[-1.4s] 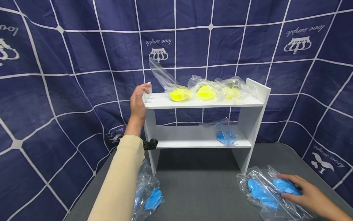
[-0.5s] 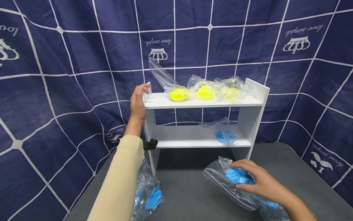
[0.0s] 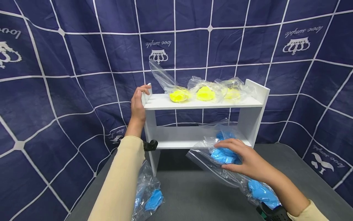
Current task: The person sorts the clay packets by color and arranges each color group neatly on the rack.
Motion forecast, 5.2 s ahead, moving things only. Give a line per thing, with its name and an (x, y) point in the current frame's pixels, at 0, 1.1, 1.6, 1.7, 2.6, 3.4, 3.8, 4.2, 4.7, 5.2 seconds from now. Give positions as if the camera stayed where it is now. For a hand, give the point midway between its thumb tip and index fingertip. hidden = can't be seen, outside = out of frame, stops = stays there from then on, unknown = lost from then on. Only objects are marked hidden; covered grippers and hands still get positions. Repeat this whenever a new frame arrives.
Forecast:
blue clay packet in clear bag: (224, 156) (210, 132) (210, 133) stops
right hand: (217, 158) (204, 132) (205, 133) (205, 133) (218, 136) (241, 164) (248, 183) (258, 195) (263, 199) (262, 198)

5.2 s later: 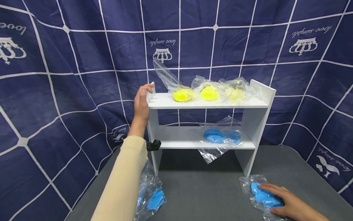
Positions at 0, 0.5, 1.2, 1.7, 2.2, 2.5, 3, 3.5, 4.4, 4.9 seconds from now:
blue clay packet in clear bag: (266, 196) (265, 196) (261, 185) (247, 165) (236, 136) (232, 129) (229, 130) (229, 131) stops
right hand: (265, 201) (264, 201) (261, 191) (246, 168) (233, 139) (230, 132) (229, 133) (230, 132) (268, 91) (262, 88)

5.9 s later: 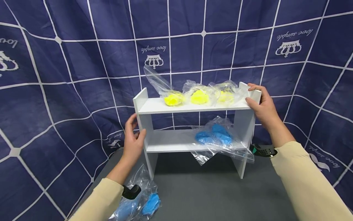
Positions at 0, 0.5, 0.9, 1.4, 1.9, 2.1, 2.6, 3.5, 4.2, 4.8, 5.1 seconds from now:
blue clay packet in clear bag: (151, 204) (151, 204) (151, 204) (151, 203) (151, 205) (151, 204) (154, 200) (169, 146) (180, 133) (186, 136) (185, 137)
left hand: (139, 123) (158, 187) (151, 203) (152, 206) (152, 210) (151, 210) (154, 205) (168, 150) (178, 133) (186, 135) (185, 133)

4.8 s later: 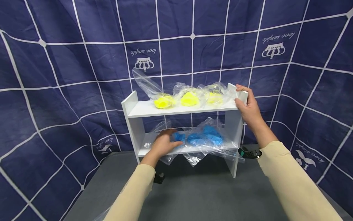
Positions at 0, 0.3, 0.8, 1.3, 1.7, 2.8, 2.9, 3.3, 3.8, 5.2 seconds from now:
blue clay packet in clear bag: (121, 216) (121, 216) (121, 216) (121, 216) (121, 216) (120, 214) (120, 213) (121, 211) (133, 186) (149, 136)
left hand: (178, 137) (177, 135) (168, 132) (152, 147) (140, 167) (120, 213) unknown

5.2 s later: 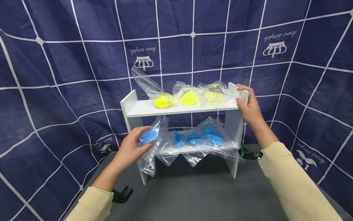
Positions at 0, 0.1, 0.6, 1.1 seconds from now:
blue clay packet in clear bag: (149, 136) (152, 134) (159, 135) (159, 136)
left hand: (149, 137) (151, 135) (158, 135) (156, 136)

